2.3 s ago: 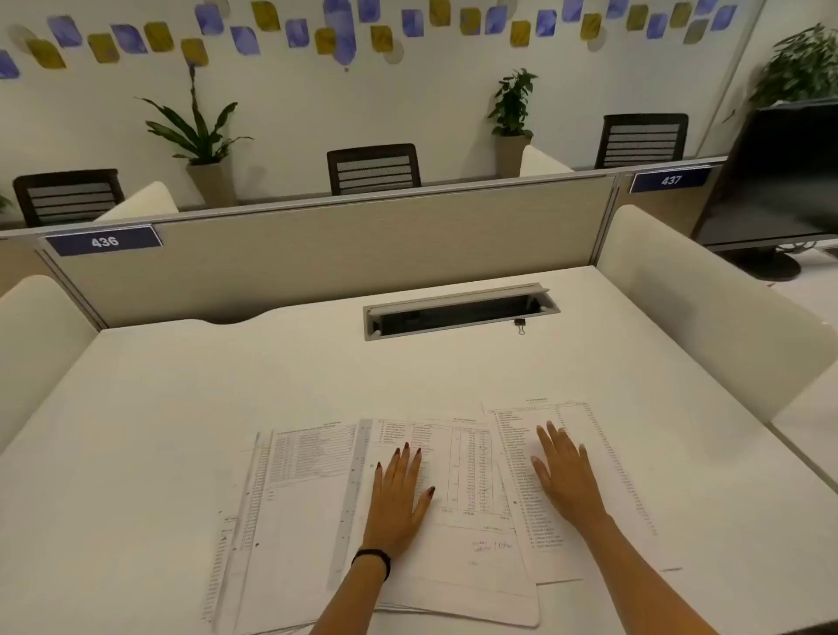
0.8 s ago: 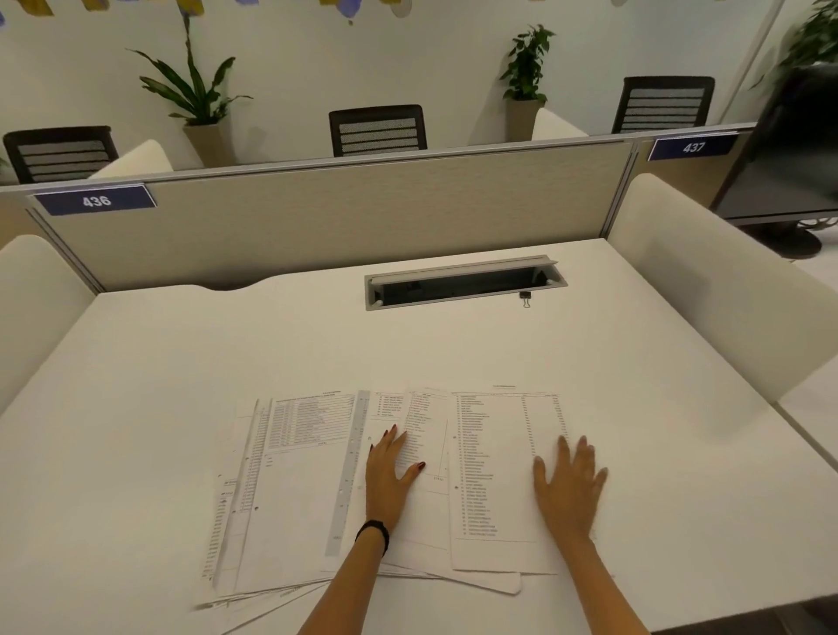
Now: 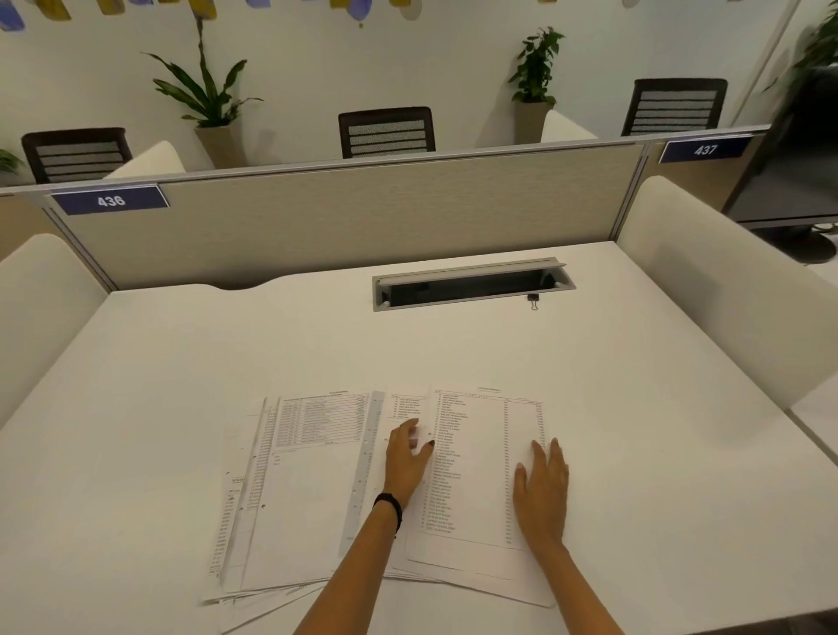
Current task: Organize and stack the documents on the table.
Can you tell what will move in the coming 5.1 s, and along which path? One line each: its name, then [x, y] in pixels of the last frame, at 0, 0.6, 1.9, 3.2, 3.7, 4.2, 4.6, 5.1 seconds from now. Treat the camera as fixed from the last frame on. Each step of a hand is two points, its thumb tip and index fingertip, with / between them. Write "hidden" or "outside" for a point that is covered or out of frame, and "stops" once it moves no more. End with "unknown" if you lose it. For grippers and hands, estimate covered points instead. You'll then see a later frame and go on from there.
stack of printed documents: [482, 484] [488, 433] [498, 409] [467, 491] [468, 491] [456, 489] [461, 488] [478, 423]
left hand: [433, 442]/[419, 420] [446, 407]/[444, 386] [440, 410]/[434, 392] [391, 453]/[381, 447] [378, 443]/[384, 437] [412, 444]/[410, 429] [421, 448]/[410, 425] [426, 403]/[426, 388]
right hand: [523, 466]/[538, 444] [542, 419]/[561, 405] [544, 416]/[546, 403] [501, 480]/[511, 453] [505, 476]/[515, 450] [488, 477]/[497, 451] [503, 478]/[509, 450] [535, 422]/[541, 405]

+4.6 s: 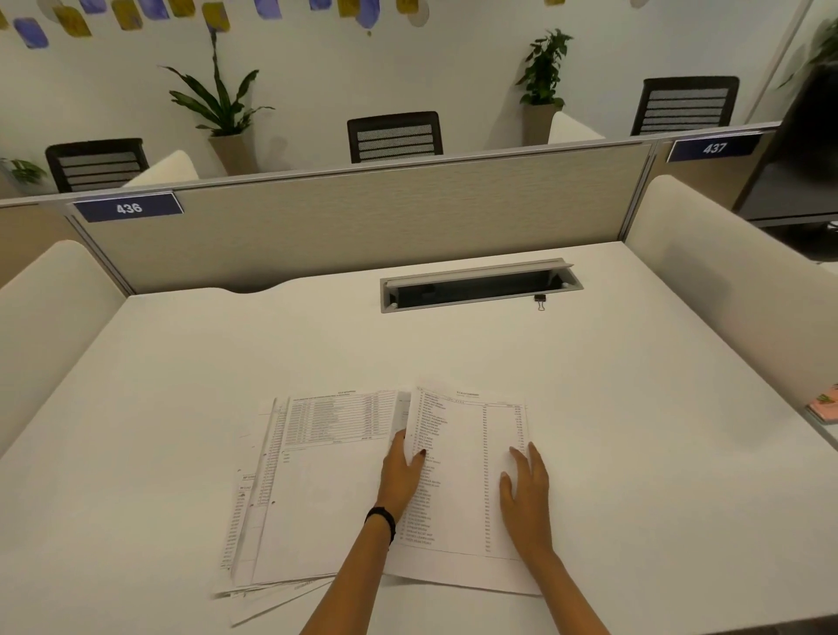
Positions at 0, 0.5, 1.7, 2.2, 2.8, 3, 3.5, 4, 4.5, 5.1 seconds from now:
stack of printed documents: [465, 487] [481, 422] [497, 396] [497, 419] [496, 500] [495, 503] [470, 499] [467, 491] [481, 402] [474, 396]
left hand: [425, 447]/[414, 425] [429, 402]/[428, 387] [448, 393]/[429, 368] [442, 404]/[430, 384] [421, 455]/[422, 450] [396, 448]/[388, 438] [401, 448]/[392, 436] [419, 441]/[420, 428] [410, 376]/[414, 371] [419, 389]/[412, 375]
right hand: [506, 477]/[513, 449] [538, 420]/[543, 403] [535, 407]/[540, 398] [546, 412]/[547, 402] [550, 461]/[565, 442] [554, 473]/[566, 454] [528, 474]/[543, 446] [522, 468]/[537, 439] [543, 408]/[547, 384] [526, 402]/[523, 389]

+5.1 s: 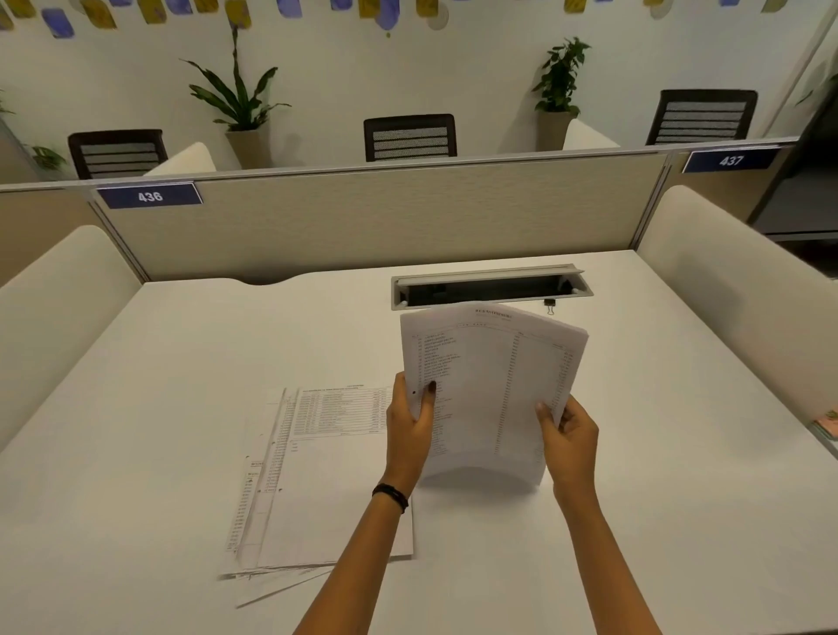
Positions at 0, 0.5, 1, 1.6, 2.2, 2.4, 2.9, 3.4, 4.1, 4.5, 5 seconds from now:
stack of printed documents: [487, 393] [481, 394] [463, 456] [450, 492] [419, 489] [404, 488] [393, 487] [418, 458] [383, 366] [389, 377] [390, 377]
left hand: [433, 383]/[427, 369] [425, 399]/[418, 381] [410, 431]/[401, 402] [300, 459]/[283, 440] [300, 452]/[288, 444] [306, 448]/[297, 439] [346, 444]/[328, 424] [372, 415]/[370, 401] [323, 358]/[306, 340] [334, 363]/[323, 348] [339, 365]/[321, 350]
right hand: [538, 402]/[535, 388] [535, 409]/[531, 398] [517, 426]/[511, 422] [503, 461]/[508, 447] [466, 460]/[473, 440] [455, 460]/[463, 439] [447, 462]/[457, 440] [470, 445]/[486, 433] [444, 373]/[443, 363] [438, 375]/[436, 368] [428, 383]/[433, 376]

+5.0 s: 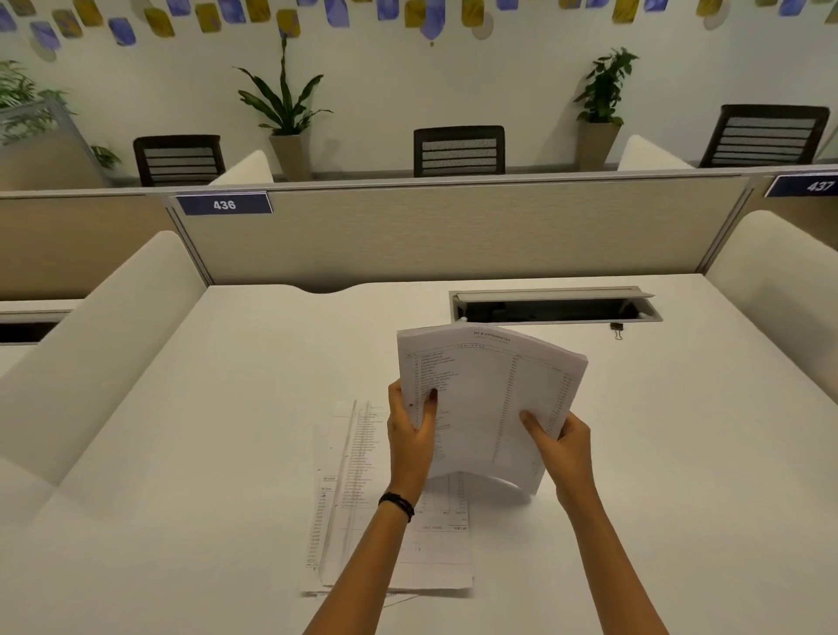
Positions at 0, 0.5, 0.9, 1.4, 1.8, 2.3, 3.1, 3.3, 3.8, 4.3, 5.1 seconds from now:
stack of printed documents: [484, 406] [478, 413] [482, 414] [484, 410] [484, 458] [483, 502] [443, 504] [436, 504] [429, 508] stops
left hand: [436, 391]/[419, 375] [412, 349]/[404, 340] [420, 321]/[410, 321] [422, 393]/[419, 380] [427, 413]/[416, 400] [375, 461]/[344, 446] [382, 450]/[374, 446] [395, 457]/[386, 443] [383, 465]/[366, 448] [384, 462]/[367, 449] [386, 451]/[388, 451]
right hand: [521, 413]/[525, 406] [518, 424]/[519, 422] [518, 426]/[521, 421] [526, 420]/[526, 422] [531, 432]/[534, 416] [532, 474]/[542, 455] [487, 482]/[499, 451] [478, 481]/[492, 450] [475, 486]/[489, 456] [474, 489]/[489, 458] [477, 493]/[489, 458]

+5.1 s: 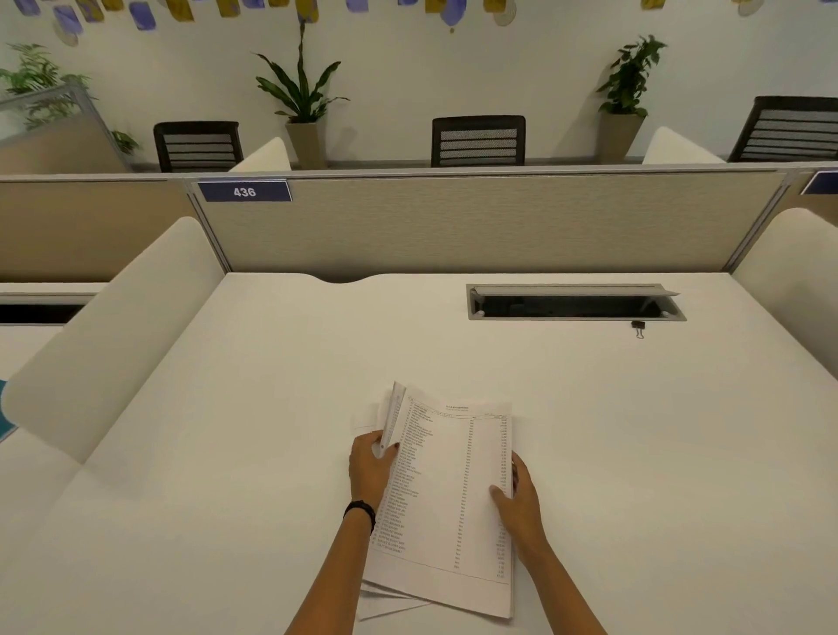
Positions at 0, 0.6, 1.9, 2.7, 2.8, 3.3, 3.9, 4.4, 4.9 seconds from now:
stack of printed documents: [443, 503] [464, 448] [484, 418] [485, 405] [482, 412] [473, 423] [478, 507] [483, 508] [468, 511]
left hand: [403, 443]/[404, 443] [426, 392]/[429, 377] [421, 325]/[414, 327] [429, 353]/[425, 347] [432, 366]/[423, 355] [411, 394]/[415, 393] [392, 459]/[393, 451] [373, 463]/[365, 448] [409, 468]/[400, 453]
right hand: [492, 488]/[506, 454] [513, 451]/[529, 428] [533, 403]/[544, 390] [531, 407]/[531, 408] [524, 416]/[524, 411] [517, 414]/[520, 409] [521, 460]/[526, 442] [534, 472]/[539, 451] [517, 473]/[525, 448]

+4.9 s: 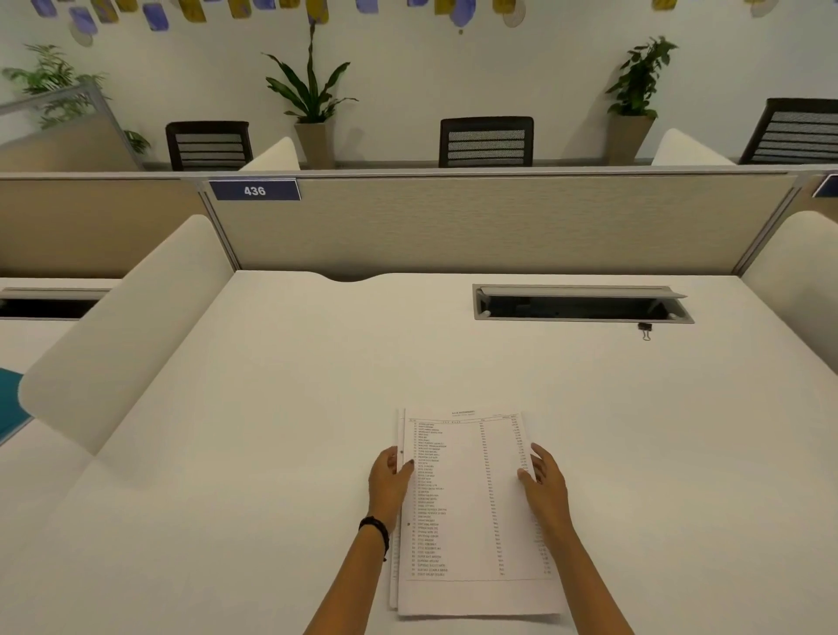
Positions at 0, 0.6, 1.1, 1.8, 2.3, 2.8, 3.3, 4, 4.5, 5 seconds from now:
stack of printed documents: [471, 508] [469, 467] [479, 390] [475, 412] [479, 409] [481, 407] [483, 396] [454, 446] [448, 456] [459, 456]
left hand: [414, 464]/[405, 450] [420, 426]/[421, 411] [417, 374]/[411, 361] [425, 386]/[417, 372] [425, 372]/[422, 367] [406, 325]/[420, 329] [406, 362]/[425, 369] [393, 387]/[398, 405] [392, 400]/[395, 406] [451, 387]/[455, 368]
right hand: [521, 472]/[530, 447] [524, 462]/[524, 445] [537, 406]/[540, 394] [524, 405]/[532, 388] [528, 404]/[534, 392] [529, 406]/[533, 395] [529, 385]/[527, 380] [495, 403]/[505, 391] [500, 414]/[501, 404] [604, 418]/[594, 402]

